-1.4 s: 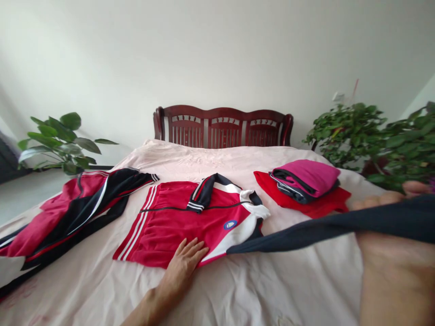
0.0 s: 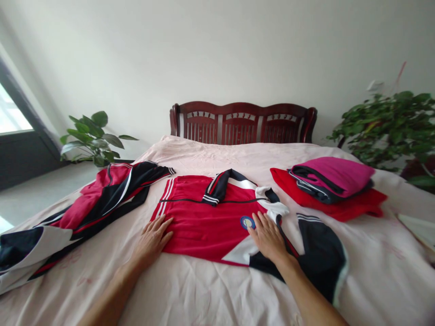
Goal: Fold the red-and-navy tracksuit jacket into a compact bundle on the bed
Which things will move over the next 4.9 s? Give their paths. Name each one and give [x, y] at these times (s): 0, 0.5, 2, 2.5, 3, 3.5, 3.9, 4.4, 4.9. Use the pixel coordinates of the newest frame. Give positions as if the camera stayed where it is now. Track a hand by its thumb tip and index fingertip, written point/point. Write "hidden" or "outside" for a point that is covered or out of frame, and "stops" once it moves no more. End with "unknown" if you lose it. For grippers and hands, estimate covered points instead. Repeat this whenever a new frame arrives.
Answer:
left hand: [171, 231]/[173, 218] [163, 221]/[166, 219] [162, 224]/[167, 219] [162, 224]/[167, 219] [162, 224]/[167, 220] [161, 224]/[167, 219] [161, 225]/[166, 219] [160, 222]/[165, 219] [158, 214]/[157, 210]

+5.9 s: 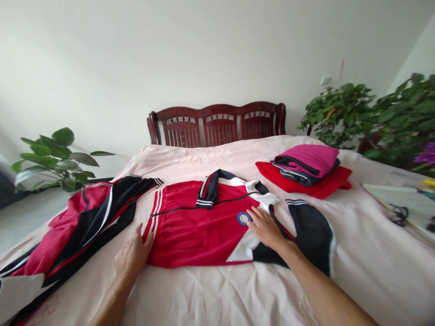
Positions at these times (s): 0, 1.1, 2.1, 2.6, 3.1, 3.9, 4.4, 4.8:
red-and-navy tracksuit jacket with blue badge: [205, 219] [212, 220] [212, 215] [216, 214] [217, 211] [215, 216] stops
left hand: [153, 230]/[141, 224] [153, 227]/[147, 220] [183, 198]/[180, 192] [183, 198]/[180, 192] [183, 198]/[178, 190] [181, 197]/[179, 192] [189, 226]/[187, 213] [181, 227]/[179, 214]
right hand: [248, 220]/[247, 211] [273, 191]/[274, 189] [213, 190]/[201, 188] [263, 161]/[267, 155] [234, 134]/[229, 129] [237, 188]/[238, 181] [249, 219]/[246, 206] [248, 226]/[239, 219]

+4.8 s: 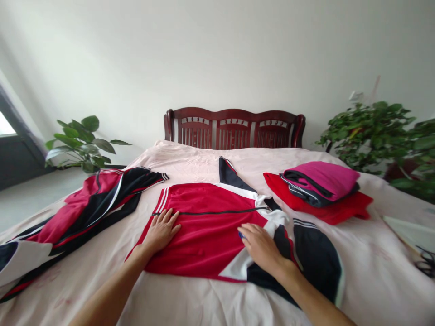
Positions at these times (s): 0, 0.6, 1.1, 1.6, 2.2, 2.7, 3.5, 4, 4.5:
red-and-navy tracksuit jacket with blue badge: [212, 222] [212, 223] [213, 223] [213, 224] [213, 223] [213, 222] [213, 225] [212, 225] [211, 212]
left hand: [179, 225]/[178, 212] [180, 225]/[178, 211] [179, 224]/[178, 211] [178, 224]/[177, 212] [177, 224]/[176, 211] [176, 225]/[176, 213] [173, 233]/[175, 216] [134, 268]/[146, 258] [156, 209]/[156, 209]
right hand: [244, 237]/[236, 229] [227, 257]/[231, 267] [250, 249]/[249, 250] [282, 269]/[276, 274] [321, 256]/[318, 248] [314, 230]/[309, 217] [306, 278]/[289, 258] [309, 256]/[296, 250] [269, 199]/[260, 199]

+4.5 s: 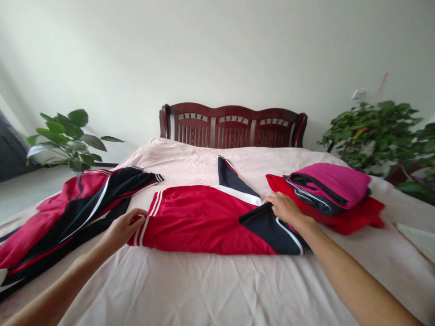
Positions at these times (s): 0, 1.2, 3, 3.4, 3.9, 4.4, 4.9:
left hand: [146, 217]/[147, 216] [162, 230]/[169, 217] [174, 201]/[170, 203] [157, 213]/[152, 210] [153, 215]/[146, 213] [152, 217]/[147, 216] [167, 216]/[168, 207]
right hand: [275, 206]/[265, 205] [280, 228]/[271, 220] [288, 238]/[271, 223] [288, 242]/[272, 231] [296, 249]/[282, 239] [269, 236]/[264, 220] [251, 230]/[246, 215]

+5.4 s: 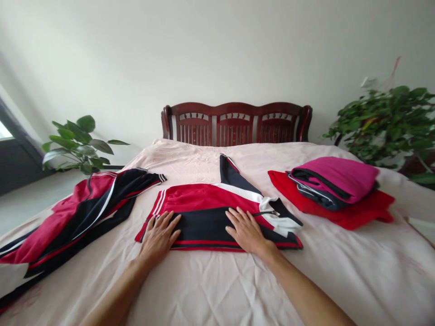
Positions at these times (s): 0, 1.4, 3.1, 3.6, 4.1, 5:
red-and-navy tracksuit jacket with blue badge: [213, 217] [213, 244] [213, 239] [214, 240] [217, 238] [218, 235]
right hand: [228, 228]/[225, 213] [259, 240]/[245, 230] [244, 175]/[245, 175] [267, 197]/[264, 203] [255, 194]/[241, 186] [266, 208]/[253, 201]

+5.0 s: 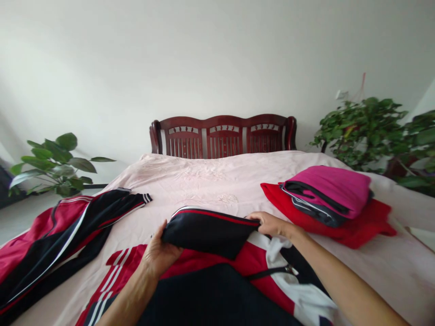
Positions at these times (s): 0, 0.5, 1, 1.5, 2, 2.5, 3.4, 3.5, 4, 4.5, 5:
red-and-navy tracksuit jacket with blue badge: [207, 270] [205, 269] [206, 278] [203, 285] [204, 291] [202, 288] [203, 287] [204, 288] [203, 293] [199, 293] [196, 287]
left hand: [171, 222]/[175, 219] [132, 230]/[136, 212] [130, 253]/[126, 253] [130, 247]/[120, 259] unknown
right hand: [261, 229]/[247, 221] [248, 214]/[243, 214] [241, 223]/[241, 224] [216, 267]/[215, 263] [232, 294]/[229, 296] [265, 227]/[261, 215] [250, 221]/[242, 212] [237, 231]/[235, 219] [215, 245]/[217, 225] [219, 255]/[226, 234] [241, 258]/[247, 240]

